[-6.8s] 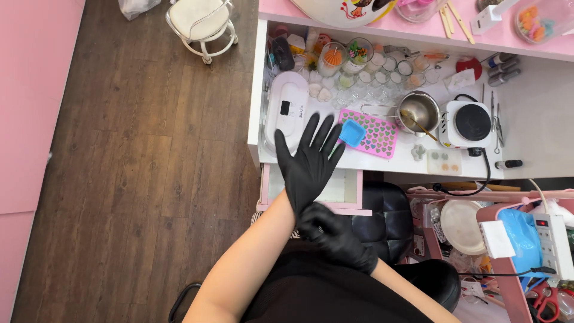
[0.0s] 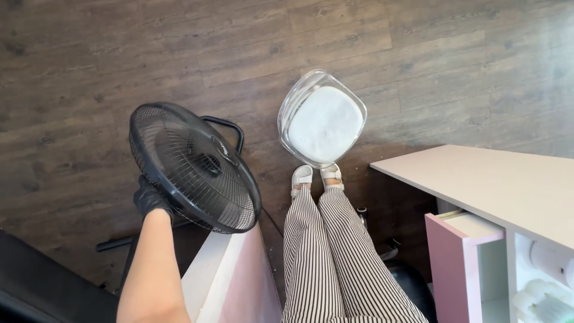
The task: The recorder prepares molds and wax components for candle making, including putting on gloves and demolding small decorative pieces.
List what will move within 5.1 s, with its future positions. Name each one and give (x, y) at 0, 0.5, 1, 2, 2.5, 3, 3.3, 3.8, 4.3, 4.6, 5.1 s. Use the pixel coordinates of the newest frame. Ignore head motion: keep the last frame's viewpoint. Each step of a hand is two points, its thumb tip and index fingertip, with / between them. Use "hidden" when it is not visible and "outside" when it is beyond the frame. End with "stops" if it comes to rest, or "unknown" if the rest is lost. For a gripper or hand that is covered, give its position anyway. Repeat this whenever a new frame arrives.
black floor fan: (196, 167) (209, 171) (213, 164) (399, 216) stops
translucent silicone cactus mold: hidden hidden outside (550, 315) (550, 301) (541, 305) (569, 318) outside outside outside outside
green ribbed wax cactus: hidden hidden outside (549, 318) (552, 302) (542, 307) (570, 322) outside outside outside outside
left hand: (143, 177)/(155, 181) (154, 171)/(164, 180) (156, 166)/(153, 176) (570, 321)/(562, 295) (552, 310)/(554, 290) (550, 300)/(546, 284) outside outside outside outside outside

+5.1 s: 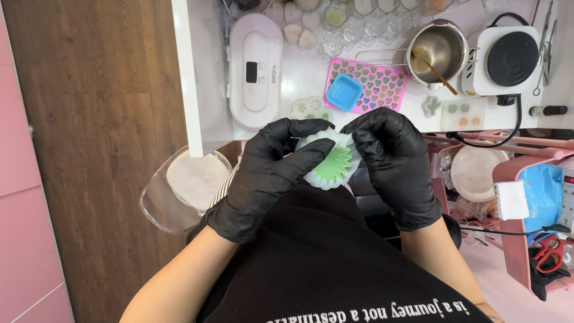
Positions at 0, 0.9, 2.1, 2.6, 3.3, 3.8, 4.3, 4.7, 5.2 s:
translucent silicone cactus mold: (328, 160) (321, 147) (311, 131) (304, 121) (308, 133) (303, 123) (320, 108) (301, 85) (257, 54)
green ribbed wax cactus: (332, 162) (321, 150) (312, 135) (304, 124) (309, 138) (308, 145) (315, 135) (310, 134) (301, 85)
left hand: (321, 151)/(326, 129) (286, 121)/(299, 126) (282, 103)/(289, 117) (273, 96)/(290, 101) (270, 115)/(288, 119) (274, 113)/(289, 118) (305, 88)/(308, 96) (282, 69)/(291, 70) (248, 41)/(235, 27)
right hand: (353, 135)/(354, 131) (350, 122)/(348, 121) (333, 116)/(330, 114) (307, 135)/(309, 141) (325, 130)/(321, 130) (319, 131)/(308, 134) (318, 111)/(302, 110) (321, 107)/(312, 102) (291, 79)/(299, 67)

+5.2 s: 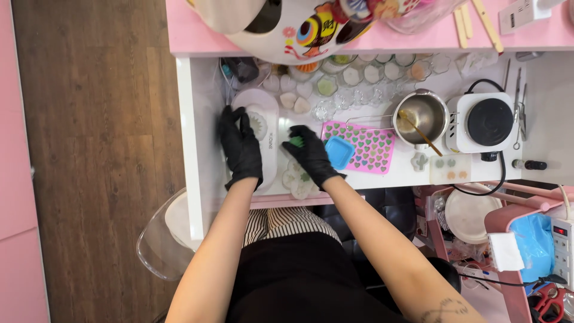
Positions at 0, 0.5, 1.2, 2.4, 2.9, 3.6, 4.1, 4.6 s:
orange ribbed wax cactus: (307, 66) (307, 66) (307, 59) (308, 64) (405, 131) (420, 121) (425, 119) (439, 122)
steel melting pot: (421, 118) (421, 118) (421, 118) (421, 118) (421, 118) (421, 118) (424, 116) (442, 118)
gold spoon: (422, 135) (422, 135) (422, 135) (339, 162) (367, 167) stops
left hand: (246, 118)/(234, 106) (309, 67)/(294, 45) (312, 63)/(305, 48) (318, 70)/(298, 45) (385, 116)/(411, 118) (414, 126)/(419, 112) (399, 132)/(406, 107) (406, 128)/(411, 116)
right hand: (287, 145)/(294, 132) (294, 162)/(297, 141) (390, 168)/(401, 160) (367, 173)/(366, 165) (395, 173)/(389, 167) (438, 206)/(431, 200) (447, 224)/(438, 217) (451, 233)/(442, 227)

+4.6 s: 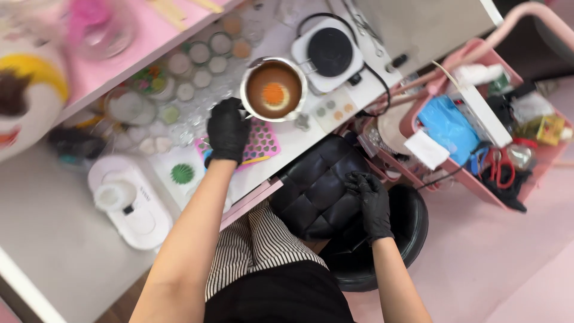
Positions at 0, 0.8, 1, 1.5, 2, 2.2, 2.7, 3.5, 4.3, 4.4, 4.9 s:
orange ribbed wax cactus: (273, 94) outside outside hidden hidden hidden hidden hidden hidden hidden hidden
steel melting pot: (274, 89) outside outside hidden hidden hidden hidden hidden hidden hidden hidden
left hand: (249, 118)/(242, 106) outside outside unknown
right hand: (359, 177)/(352, 174) (67, 286)/(94, 286) outside outside unknown

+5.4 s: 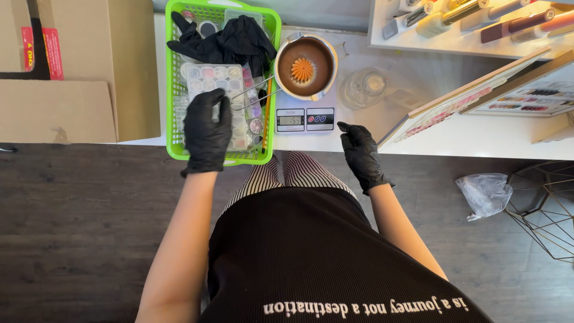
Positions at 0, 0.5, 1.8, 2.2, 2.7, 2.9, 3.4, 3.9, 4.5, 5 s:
orange ribbed wax cactus: (302, 69) (302, 69) (313, 70) (261, 114) (289, 155) (323, 163) (373, 176) (454, 205) (432, 256) (405, 252)
steel melting pot: (306, 67) (306, 67) (318, 66) (267, 114) (288, 154) (322, 161) (375, 173) (463, 207) (436, 263) (410, 257)
left hand: (227, 101)/(221, 93) (165, 110)/(159, 107) (297, 106)/(278, 94) (283, 149)/(266, 152) (310, 147)/(310, 155) (333, 148)/(334, 155) (371, 151)/(377, 156) (439, 175)/(448, 180) (422, 231)/(428, 235) (382, 237)/(390, 233)
right hand: (343, 137)/(341, 126) (336, 141)/(331, 131) (325, 117)/(317, 103) (338, 63)/(332, 50) (262, 103)/(254, 108) (275, 123)/(270, 131) (296, 152)/(295, 159) (359, 209)/(360, 216) (342, 283)/(340, 301) (325, 309)/outside

